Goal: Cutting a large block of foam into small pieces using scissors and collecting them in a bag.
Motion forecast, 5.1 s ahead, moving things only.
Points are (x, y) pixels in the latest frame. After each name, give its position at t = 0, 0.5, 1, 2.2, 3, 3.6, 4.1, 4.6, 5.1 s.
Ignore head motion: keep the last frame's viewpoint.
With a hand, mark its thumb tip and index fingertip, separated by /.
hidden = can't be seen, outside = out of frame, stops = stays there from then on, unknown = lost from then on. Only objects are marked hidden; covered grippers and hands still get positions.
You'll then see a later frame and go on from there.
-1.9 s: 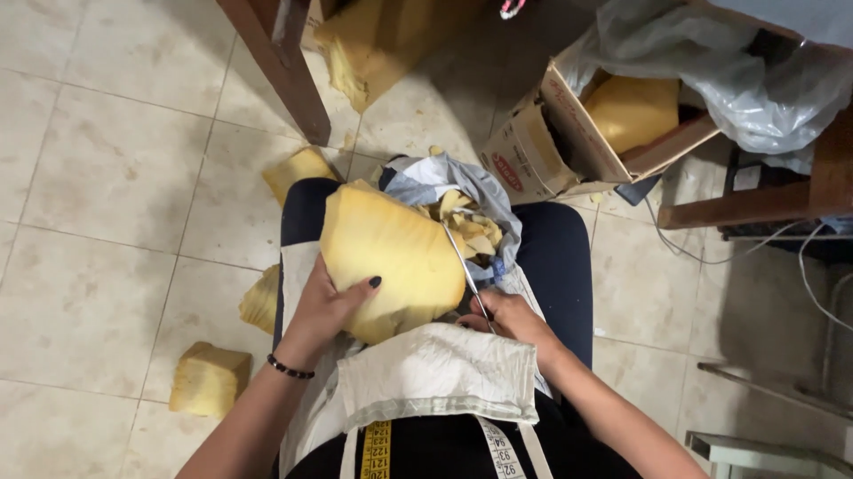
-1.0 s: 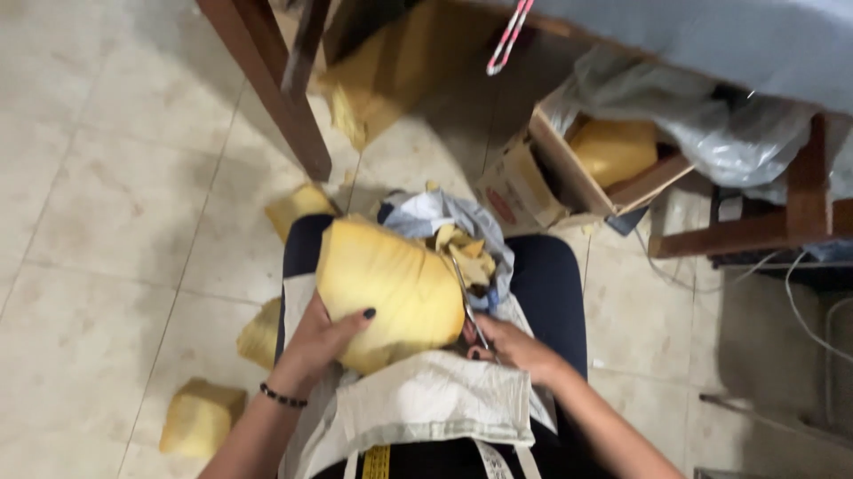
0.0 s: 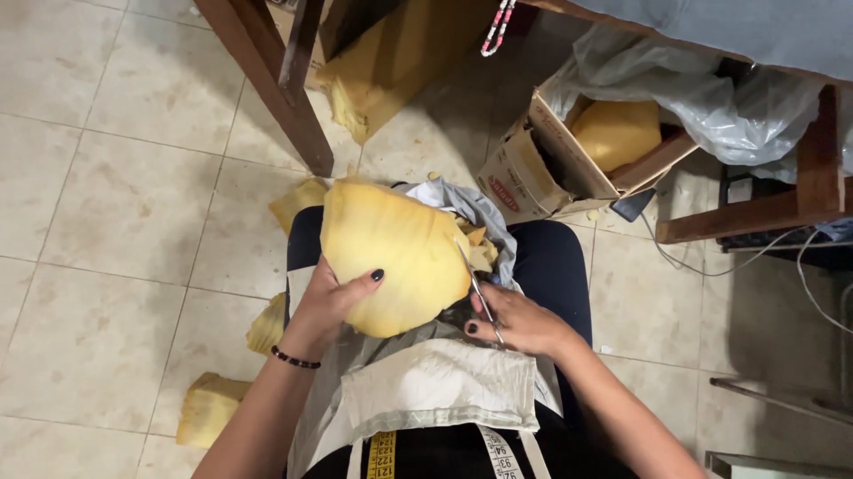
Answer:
large yellow foam block: (395, 257) (389, 269) (375, 267) (296, 272) (354, 183) (360, 200) (334, 244) (413, 183) (348, 186)
metal scissors: (477, 290) (467, 290) (475, 297) (484, 238) (574, 172) (604, 147) (483, 153) (551, 206) (603, 150)
light blue bag of foam scraps: (469, 234) (469, 234) (469, 234) (440, 237) (456, 234) (481, 240) (457, 266) (465, 276) (476, 220)
left hand: (390, 267)/(366, 237) (384, 278)/(354, 253) (370, 274)/(341, 254) (283, 291)/(279, 285) (331, 209)/(349, 192) (340, 227)/(355, 204) (320, 262)/(343, 251) (383, 200)/(395, 191) (323, 213)/(350, 198)
right hand: (466, 327)/(480, 312) (456, 328)/(469, 331) (473, 334)/(476, 330) (475, 251)/(481, 241) (536, 212)/(546, 208) (554, 189)/(563, 181) (477, 190)/(490, 184) (500, 239)/(532, 219) (549, 195)/(563, 176)

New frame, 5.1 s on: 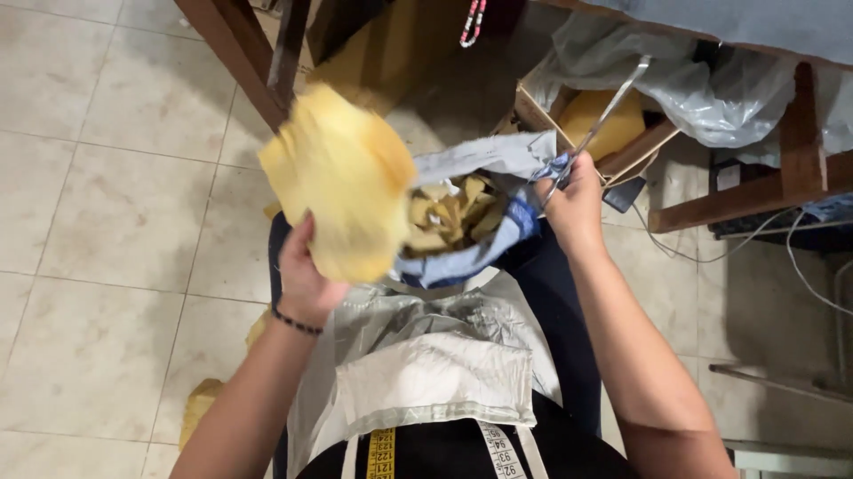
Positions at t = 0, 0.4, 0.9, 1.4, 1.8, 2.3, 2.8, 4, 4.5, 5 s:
large yellow foam block: (340, 181) (368, 217) (347, 224) (411, 202) (352, 186) (427, 326) (359, 250) (368, 268) (352, 257) (302, 245)
metal scissors: (586, 138) (542, 176) (536, 156) (537, 197) (570, 202) (475, 125) (521, 284) (469, 297) (466, 285) (491, 301)
light blue bag of foam scraps: (467, 210) (471, 249) (456, 233) (469, 243) (459, 220) (442, 213) (461, 199) stops
left hand: (316, 207)/(343, 193) (349, 239)/(371, 230) (325, 246)/(350, 230) (366, 213)/(379, 202) (316, 210)/(334, 196) (390, 299)/(384, 312) (318, 287)/(321, 252) (376, 297)/(352, 262) (361, 278)/(334, 257) (319, 277)/(297, 241)
right hand: (537, 184)/(550, 166) (526, 220)/(534, 197) (517, 195)/(533, 181) (502, 241)/(529, 229) (527, 230)/(559, 222) (477, 167)/(490, 148) (516, 327)/(502, 289) (459, 344)/(471, 324) (458, 335)/(478, 330) (512, 259)/(498, 253)

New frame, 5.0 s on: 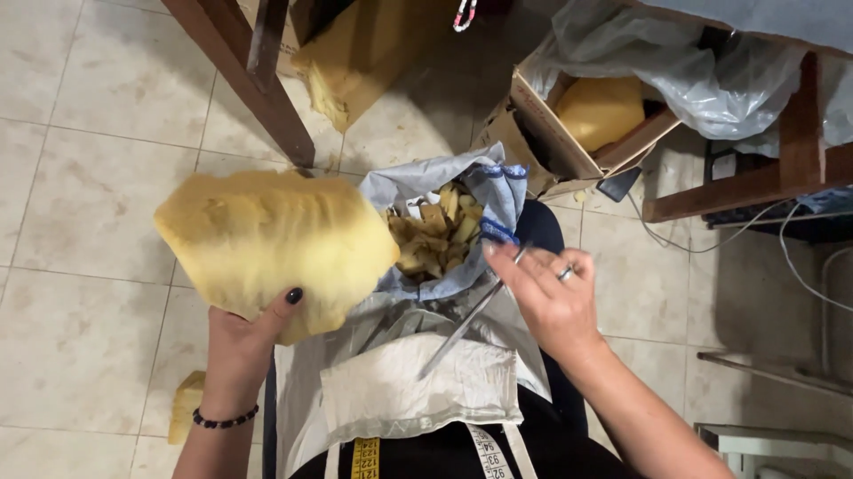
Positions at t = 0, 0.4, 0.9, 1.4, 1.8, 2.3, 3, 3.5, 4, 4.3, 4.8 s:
large yellow foam block: (277, 249) (284, 251) (281, 252) (367, 239) (358, 266) (364, 229) (353, 291) (359, 293) (365, 300) (370, 295) (371, 293)
metal scissors: (480, 306) (477, 310) (492, 294) (488, 239) (489, 224) (466, 261) (451, 300) (446, 287) (495, 316) (461, 297) (464, 281)
left hand: (296, 284)/(273, 244) (300, 292)/(276, 248) (304, 307)/(279, 265) (387, 296)/(408, 274) (296, 304)/(243, 222) (337, 270)/(293, 231) (329, 253)/(320, 216) (369, 250)/(339, 206) (389, 276)/(364, 224) (389, 262)/(378, 222) (387, 256)/(379, 218)
right hand: (503, 262)/(488, 256) (496, 281)/(484, 292) (477, 301)/(484, 282) (453, 296)/(451, 248) (452, 282)/(458, 238) (417, 312)/(430, 273) (451, 355)/(464, 319) (442, 338)/(465, 327) (477, 354)/(490, 322) (459, 362)/(476, 318) (462, 334)/(481, 320)

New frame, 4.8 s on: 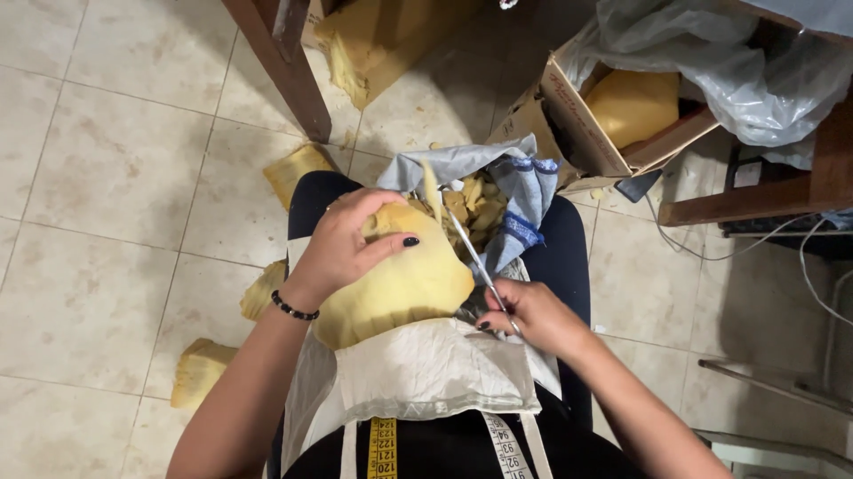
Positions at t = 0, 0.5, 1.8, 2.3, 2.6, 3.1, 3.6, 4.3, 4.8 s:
large yellow foam block: (393, 278) (401, 287) (405, 284) (405, 284) (412, 294) (415, 284) (385, 275) (402, 274) (412, 283)
metal scissors: (484, 273) (477, 285) (470, 276) (502, 279) (492, 281) (489, 269) (495, 281) (481, 276) (482, 279)
left hand: (413, 241)/(407, 202) (419, 249)/(423, 215) (426, 256)/(410, 217) (413, 260)/(410, 227) (430, 275)/(428, 231) (418, 267)/(410, 243) (401, 267)/(408, 235) (415, 265)/(406, 226) (424, 282)/(424, 239)
right hand: (478, 326)/(498, 314) (472, 345)/(493, 305) (467, 328)/(492, 312) (497, 331)/(512, 298) (487, 333)/(509, 291) (489, 319)/(516, 309) (499, 344)/(513, 298) (480, 324)/(504, 315) (495, 341)/(509, 292)

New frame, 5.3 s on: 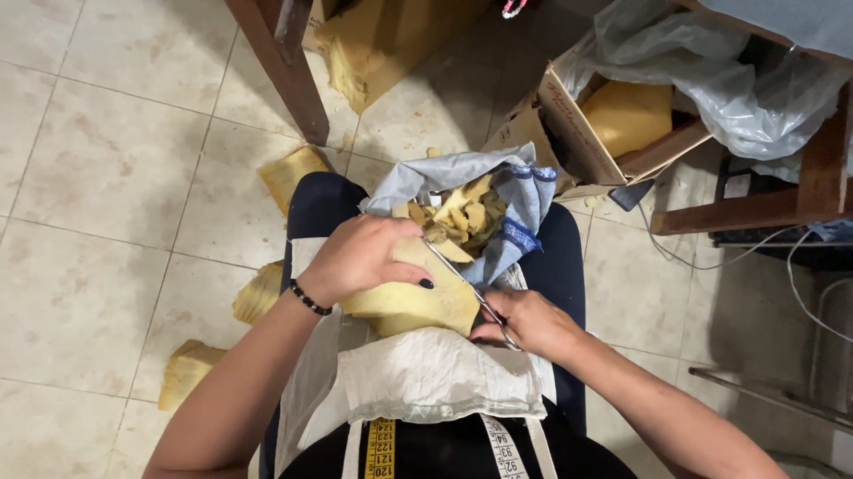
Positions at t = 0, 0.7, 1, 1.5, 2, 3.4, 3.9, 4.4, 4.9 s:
large yellow foam block: (407, 287) (396, 285) (394, 283) (386, 281) (394, 278) (390, 282) (397, 287) (398, 279) (410, 275)
metal scissors: (471, 289) (472, 292) (465, 295) (478, 298) (468, 289) (478, 294) (463, 306) (475, 296) (471, 279)
left hand: (424, 279)/(423, 240) (402, 268)/(408, 232) (398, 267)/(401, 231) (381, 263)/(380, 228) (387, 254)/(380, 220) (387, 263)/(391, 232) (398, 268)/(405, 236) (395, 264)/(391, 227) (421, 253)/(424, 224)
right hand: (471, 334)/(493, 321) (476, 347)/(492, 310) (465, 337)/(486, 323) (487, 355)/(497, 315) (465, 332)/(488, 320) (493, 358)/(506, 315) (458, 351)/(482, 344) (471, 348)/(493, 334) (458, 327)/(482, 306)

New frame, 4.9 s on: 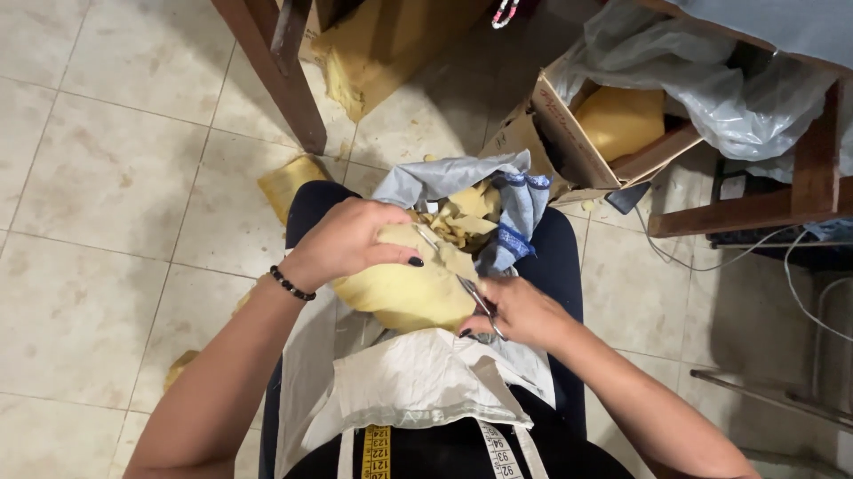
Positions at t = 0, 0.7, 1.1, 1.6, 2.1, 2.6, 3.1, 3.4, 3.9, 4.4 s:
large yellow foam block: (405, 281) (352, 256) (265, 269) (413, 262) (399, 297) (387, 311) (388, 299) stops
metal scissors: (467, 283) (550, 259) (472, 234) (524, 214) (481, 257) (469, 306) (470, 284) (509, 309) (451, 286) (483, 284)
left hand: (416, 258)/(418, 229) (347, 255)/(333, 199) (257, 287)/(205, 244) (401, 320)/(407, 336) (430, 295)/(413, 227) (406, 284)/(412, 256) (409, 274)/(408, 245) (402, 280)/(401, 252) (405, 280)/(406, 261) (405, 277)/(404, 253)
right hand: (455, 331)/(478, 310) (520, 311)/(523, 281) (477, 270)/(484, 253) (497, 271)/(503, 270) (445, 314)/(457, 282) (466, 365)/(480, 322) (467, 332)/(490, 323) (489, 343)/(506, 315) (453, 336)/(478, 314) (483, 336)/(499, 321)

